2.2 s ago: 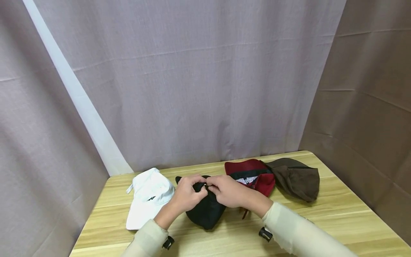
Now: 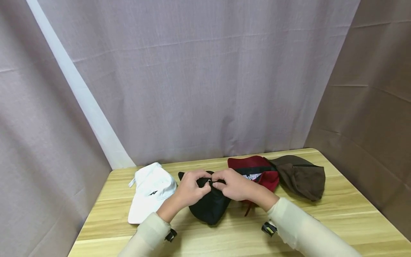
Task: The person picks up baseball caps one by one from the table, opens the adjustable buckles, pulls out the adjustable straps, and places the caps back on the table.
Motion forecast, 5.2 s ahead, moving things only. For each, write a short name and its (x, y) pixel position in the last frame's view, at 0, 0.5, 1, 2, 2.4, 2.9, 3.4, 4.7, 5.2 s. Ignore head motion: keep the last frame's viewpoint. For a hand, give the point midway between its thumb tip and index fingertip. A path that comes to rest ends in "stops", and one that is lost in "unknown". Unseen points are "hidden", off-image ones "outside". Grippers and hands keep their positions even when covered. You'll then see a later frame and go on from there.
right hand: (222, 187) (219, 186) (217, 182) (221, 184) (219, 183) (221, 184) (216, 181) stops

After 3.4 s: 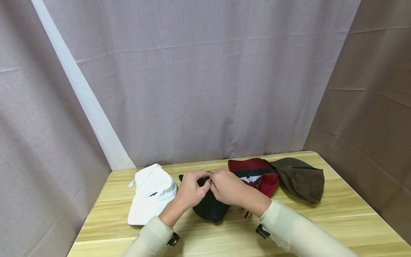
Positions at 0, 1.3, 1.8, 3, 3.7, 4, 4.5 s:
right hand: (216, 183) (217, 183) (215, 182) (223, 188) (221, 185) (218, 183) (217, 185)

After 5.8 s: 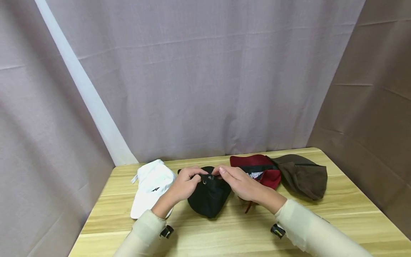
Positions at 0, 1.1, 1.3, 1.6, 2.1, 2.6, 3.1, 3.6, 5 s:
left hand: (212, 174) (220, 180) stops
right hand: (222, 171) (220, 181) stops

